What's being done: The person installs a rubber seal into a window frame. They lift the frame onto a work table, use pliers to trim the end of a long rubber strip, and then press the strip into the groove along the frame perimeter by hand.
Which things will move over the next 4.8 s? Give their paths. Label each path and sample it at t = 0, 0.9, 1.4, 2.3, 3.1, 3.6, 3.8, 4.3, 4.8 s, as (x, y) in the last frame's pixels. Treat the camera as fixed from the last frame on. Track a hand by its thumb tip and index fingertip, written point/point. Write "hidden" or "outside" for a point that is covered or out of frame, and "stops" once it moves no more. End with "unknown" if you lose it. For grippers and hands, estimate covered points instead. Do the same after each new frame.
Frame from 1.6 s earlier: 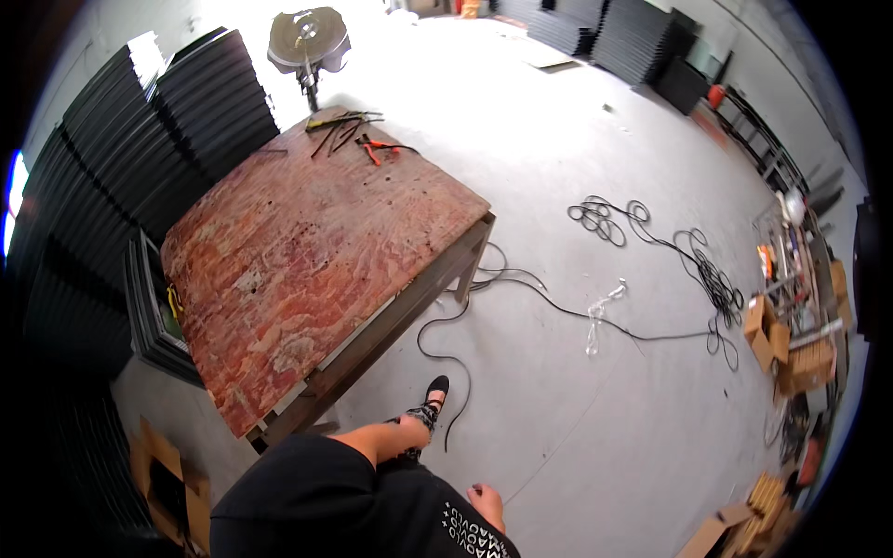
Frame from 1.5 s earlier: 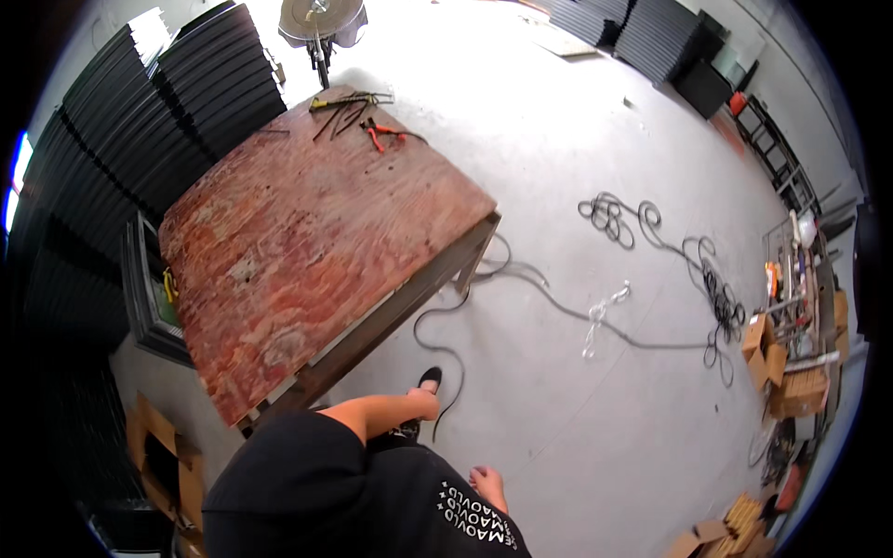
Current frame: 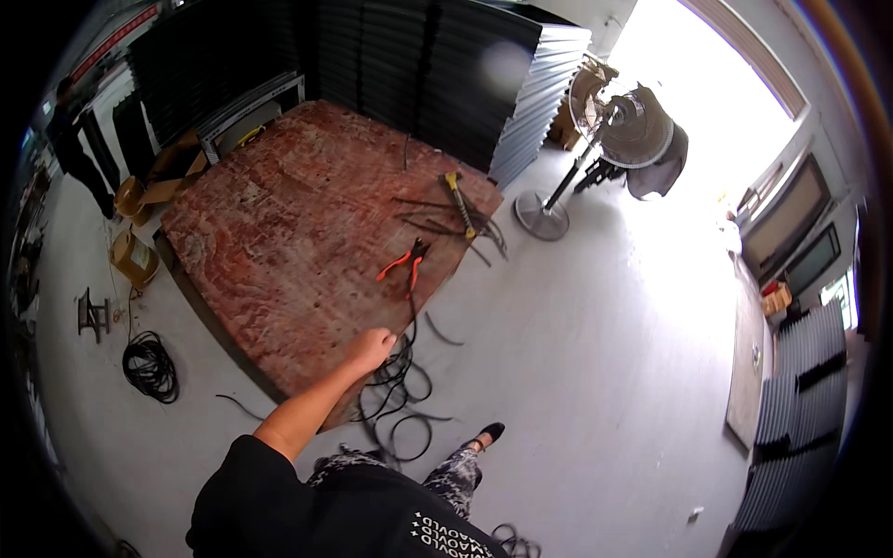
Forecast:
grey aluminium window frame: hidden (539, 14) (530, 6) (533, 11) (507, 51) (478, 93) (479, 103) (455, 192) (380, 243)
left hand: (394, 336)/(388, 344) (547, 188)/(536, 178) (504, 138)/(494, 142) (490, 63)/(480, 79) (449, 134)/(461, 137) (459, 187)/(466, 180) (459, 210)/(465, 200) (464, 390)/(469, 374) (368, 461)/(391, 439)
right hand: (468, 517)/(468, 516) (547, 194)/(540, 197) (543, 32)/(540, 26) (521, 34)/(528, 42) (526, 18)/(529, 13) (533, 27)/(527, 20) (534, 28)/(528, 22) (506, 64)/(497, 57) (439, 116)/(433, 111)

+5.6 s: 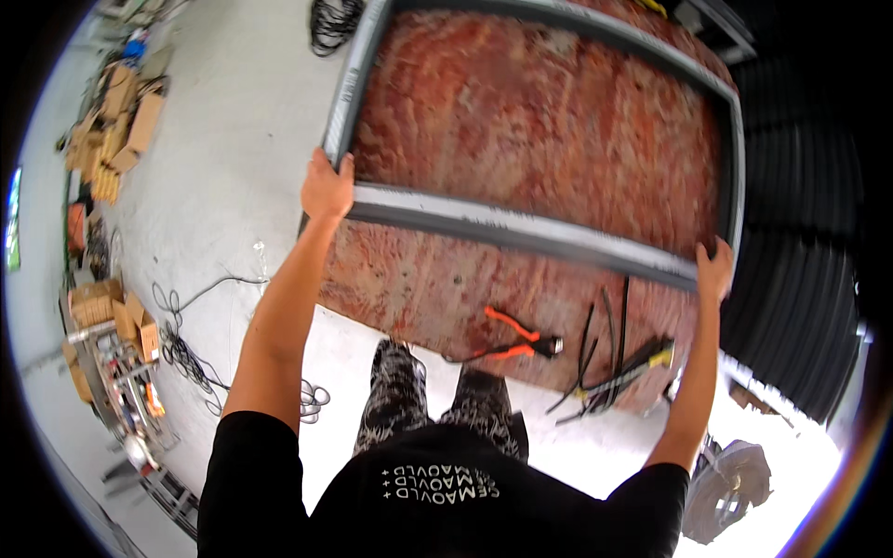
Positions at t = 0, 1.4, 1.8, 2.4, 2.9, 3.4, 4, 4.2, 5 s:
grey aluminium window frame: (544, 133) (559, 123) (559, 123) (559, 123) (559, 123) (559, 123) (502, 102) (478, 78) (354, 33)
orange-handled pliers: (526, 339) (500, 321) (519, 380) (384, 355) (274, 255) (362, 173) (341, 136) (324, 111) (238, 118)
long black rubber seal strip: (463, 359) (465, 355) (440, 416) (216, 274) (143, 198) (257, 119) (265, 79) (258, 61) (244, 37)
left hand: (349, 156)/(323, 155) (425, 329)/(438, 328) (400, 445)/(408, 448) unknown
right hand: (702, 245)/(717, 237) (494, 342)/(499, 337) (477, 445)/(495, 421) (314, 370)/(343, 371) (254, 247)/(247, 238) (349, 162)/(374, 159) (329, 124)/(339, 142) (311, 102)/(317, 110) (195, 138)/(221, 108)

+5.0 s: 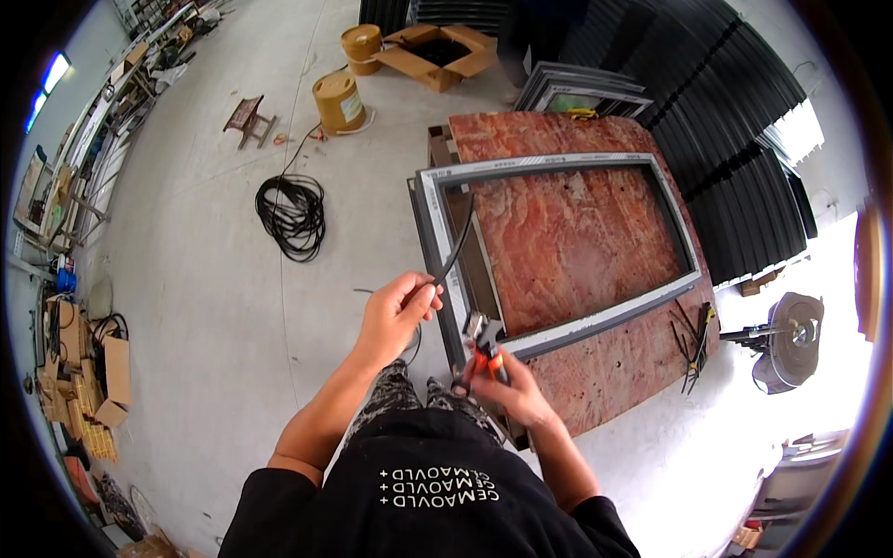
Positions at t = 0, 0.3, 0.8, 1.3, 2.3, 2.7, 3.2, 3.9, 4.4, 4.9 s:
orange-handled pliers: (483, 352) (478, 329) (456, 352) (406, 424) (474, 368) (453, 339) (449, 342) (453, 344) (602, 374) (602, 392)
long black rubber seal strip: (441, 275) (448, 294) (433, 298) (403, 291) (422, 296) (427, 310) (426, 314) (429, 320) (429, 315) (395, 342)
left hand: (433, 290)/(437, 292) (435, 306)/(434, 300) (424, 312)/(423, 304) (392, 303)/(408, 301) (411, 309)/(410, 305) (414, 321)/(412, 314) (411, 326)/(410, 319) (413, 330)/(415, 324) (427, 313)/(439, 319) (388, 325)/(403, 328)
right hand: (476, 384)/(471, 349) (476, 357)/(483, 316) (461, 376)/(456, 357) (410, 452)/(399, 417) (465, 380)/(453, 358) (448, 359)/(454, 322) (444, 358)/(449, 324) (457, 357)/(459, 332) (594, 383)/(606, 374) (506, 367)/(499, 342)

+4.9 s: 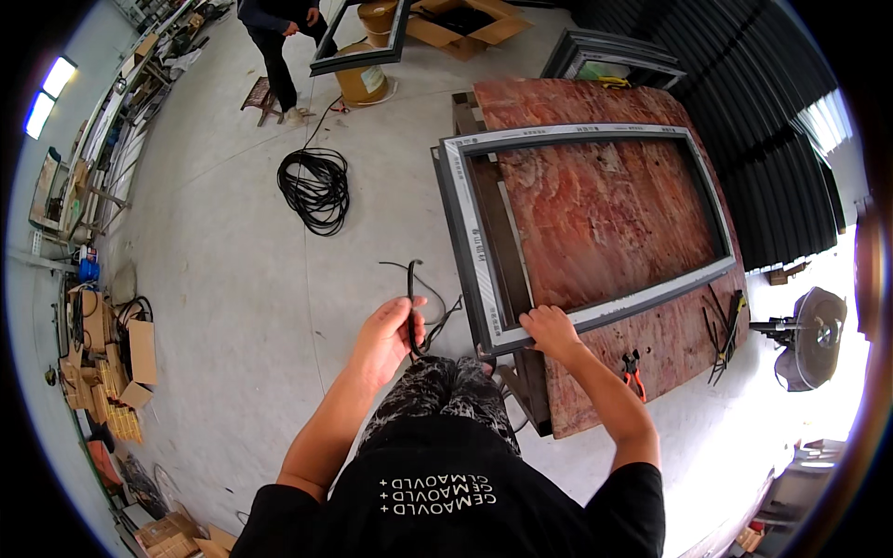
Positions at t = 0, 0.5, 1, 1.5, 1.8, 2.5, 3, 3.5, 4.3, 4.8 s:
grey aluminium window frame: (589, 226) (539, 186) (516, 221) stops
long black rubber seal strip: (412, 321) (354, 278) (414, 292) (426, 306) (425, 314) (425, 311) (427, 309) (428, 309) (427, 317) (429, 322)
left hand: (403, 302)/(420, 305) (354, 278)/(359, 278) (417, 298)/(411, 296) (427, 300)/(417, 295) (428, 304)/(426, 303) (422, 267)/(425, 275) (425, 254)/(421, 260) (427, 255)/(417, 260) (427, 256)/(430, 260) (431, 280)/(432, 285)
right hand: (531, 345)/(524, 319) (451, 306)/(454, 272) (428, 342)/(432, 341) (429, 346)/(430, 348) (424, 347)/(424, 350) (428, 349)/(430, 351) (426, 349)/(428, 351) (429, 349)/(430, 352) stops

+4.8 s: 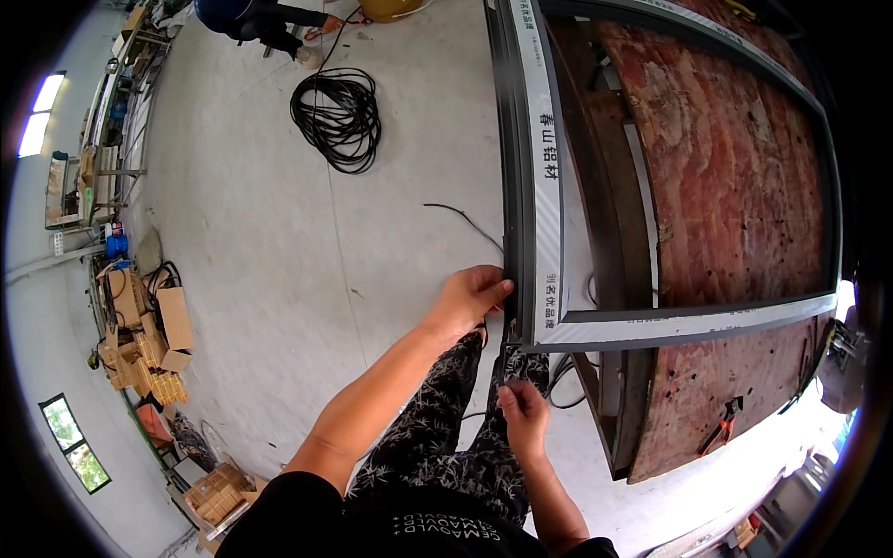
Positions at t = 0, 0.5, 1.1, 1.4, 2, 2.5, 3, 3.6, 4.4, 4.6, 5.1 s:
grey aluminium window frame: (684, 174) (684, 174) (684, 174) (684, 174) (684, 174) (684, 174) (684, 174) (684, 174) (751, 120) (735, 82) outside
long black rubber seal strip: (502, 349) (514, 354) (520, 348) (517, 349) (519, 357) (518, 355) (519, 357) (589, 365) (674, 312) (629, 260) (596, 150)
left hand: (511, 288)/(511, 291) (511, 323)/(501, 330) (506, 328)/(497, 330) (503, 315)/(488, 315) (506, 357)/(501, 354) (511, 342)/(504, 351) (524, 345)/(522, 335) (535, 350)/(535, 336) (433, 258)/(436, 257) (405, 142)/(409, 150) (421, 45)/(429, 55)
right hand: (502, 389)/(502, 391) (527, 395)/(535, 388) (562, 359)/(562, 347) (563, 363)/(561, 350) (561, 361)/(559, 352) (564, 360)/(560, 347) (564, 358)/(559, 347) (664, 395)/(662, 382) (732, 290)/(744, 304) (709, 269)/(719, 286) (693, 204)/(696, 211)

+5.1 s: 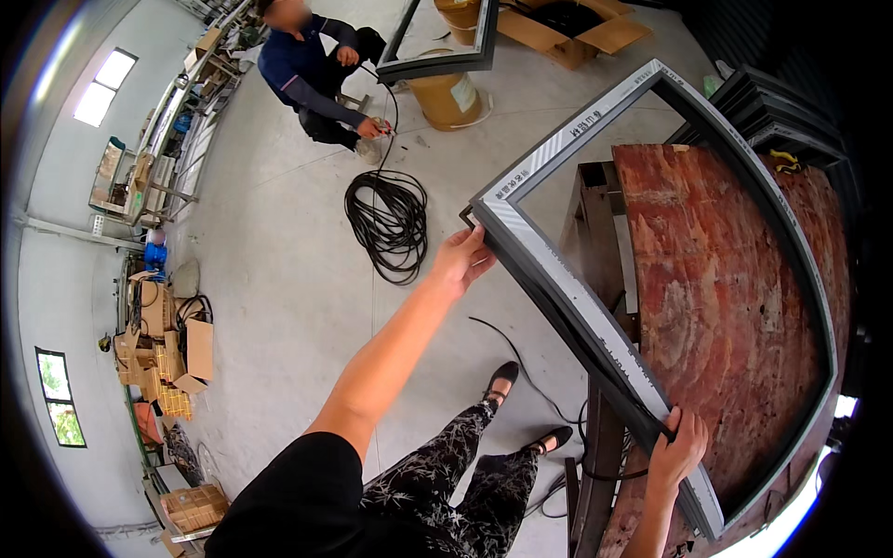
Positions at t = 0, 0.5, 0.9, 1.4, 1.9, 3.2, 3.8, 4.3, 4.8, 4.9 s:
grey aluminium window frame: (677, 286) (675, 278) (673, 293) (674, 298) (676, 310) (692, 344) (687, 338) (706, 358) (711, 466) (709, 470)
long black rubber seal strip: (607, 370) (635, 418) (640, 424) (648, 424) (649, 429) (653, 456) (652, 448) (665, 460) (584, 538) (580, 549)
left hand: (478, 225)/(484, 233) (484, 222)/(486, 229) (483, 230)/(486, 236) (504, 252)/(507, 258) (523, 277)/(523, 279) (534, 289)/(537, 293) (569, 331)/(570, 333) (579, 344)/(579, 348) (502, 382)/(506, 368) (507, 401)/(510, 385)
right hand: (677, 415)/(679, 417) (729, 508)/(745, 494) (730, 491)/(732, 488) (729, 492)/(731, 489) (730, 490)/(732, 485) (713, 502)/(719, 493) (716, 495)/(724, 487) (717, 495)/(722, 494) outside outside

